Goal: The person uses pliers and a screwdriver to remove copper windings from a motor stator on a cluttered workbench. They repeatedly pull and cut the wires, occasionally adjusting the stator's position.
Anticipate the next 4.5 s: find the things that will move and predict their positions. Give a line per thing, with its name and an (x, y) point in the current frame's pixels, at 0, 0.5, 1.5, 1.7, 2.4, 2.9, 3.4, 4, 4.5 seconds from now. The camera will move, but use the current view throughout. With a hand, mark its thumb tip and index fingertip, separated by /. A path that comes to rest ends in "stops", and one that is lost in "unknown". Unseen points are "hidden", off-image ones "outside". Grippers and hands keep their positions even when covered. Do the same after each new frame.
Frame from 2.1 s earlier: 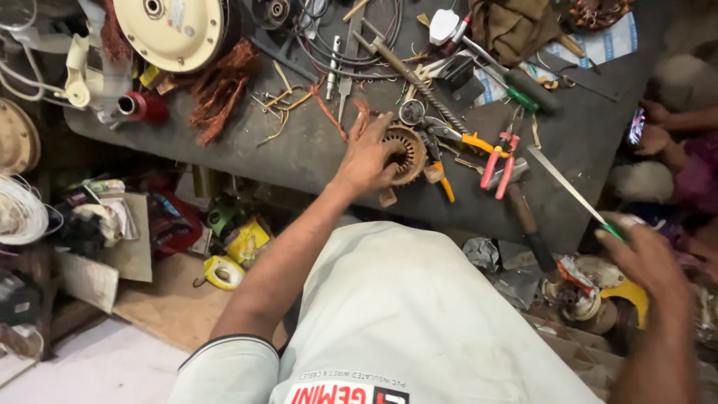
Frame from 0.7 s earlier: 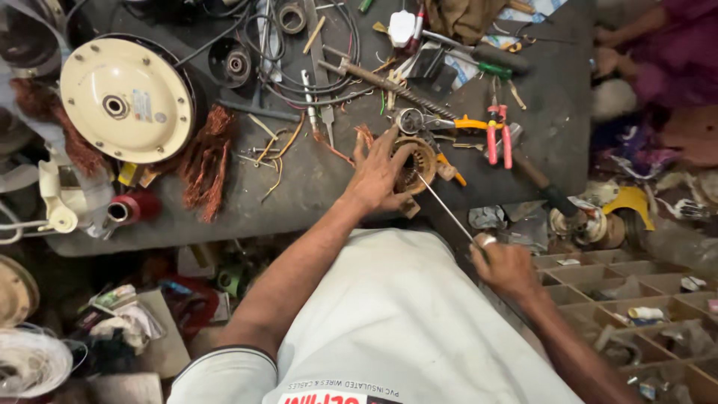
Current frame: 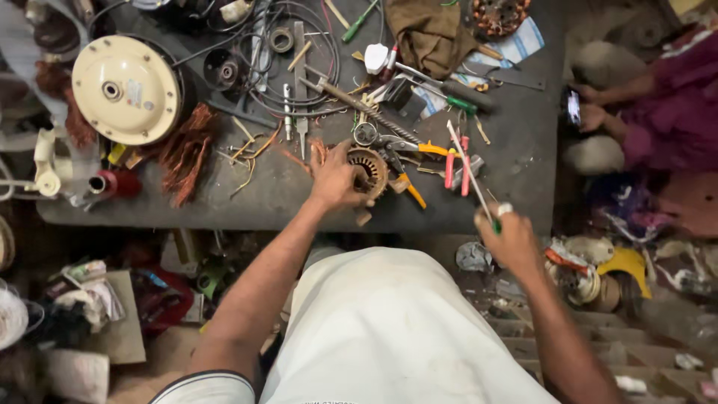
round slotted motor stator: (365, 174) (364, 176) (365, 176) (362, 181) (352, 202) (358, 201) (360, 197) (364, 199) (358, 199)
long green-handled screwdriver: (473, 180) (416, 111) stops
pink-handled pliers: (458, 157) (457, 145) (412, 209) (411, 212) (389, 246) (394, 251) (426, 245) (398, 240) (422, 278)
left hand: (369, 203)/(364, 182) (369, 207)/(361, 183) (368, 202)/(361, 190) (372, 190)/(355, 176) (362, 160)/(352, 156) (367, 158)/(348, 157) (378, 224)/(364, 212) (367, 233)/(367, 220) (362, 234)/(364, 220)
right hand: (475, 216)/(479, 210) (440, 166)/(459, 164) (424, 205)/(413, 212) (416, 222)/(407, 218) (395, 253)/(397, 228) (398, 268)/(404, 254) (435, 244)/(428, 256) (403, 257)/(403, 235) (417, 289)/(414, 272)

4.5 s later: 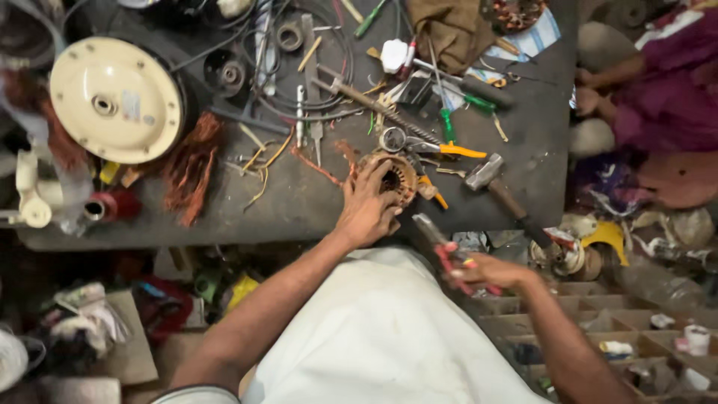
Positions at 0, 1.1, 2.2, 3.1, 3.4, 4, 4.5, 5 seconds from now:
round slotted motor stator: (392, 180) (407, 167) (428, 153) (427, 157) (425, 160) (427, 159) (425, 158) (421, 160)
pink-handled pliers: (448, 254) (518, 124) stops
short strand of copper winding: hidden hidden (601, 177) (476, 188) (444, 191) (451, 183) (440, 193) (431, 196)
left hand: (398, 218)/(399, 202) (413, 197)/(416, 186) (431, 194)/(440, 180) (430, 198)/(439, 180) (432, 193)/(440, 183) (430, 195)/(440, 186) stops
right hand: (451, 268)/(442, 249) (422, 200)/(426, 189) outside/(663, 149) (530, 209)/(561, 180) (448, 200)/(459, 187) (458, 184)/(459, 179) (447, 189)/(456, 174) (439, 200)/(440, 198)

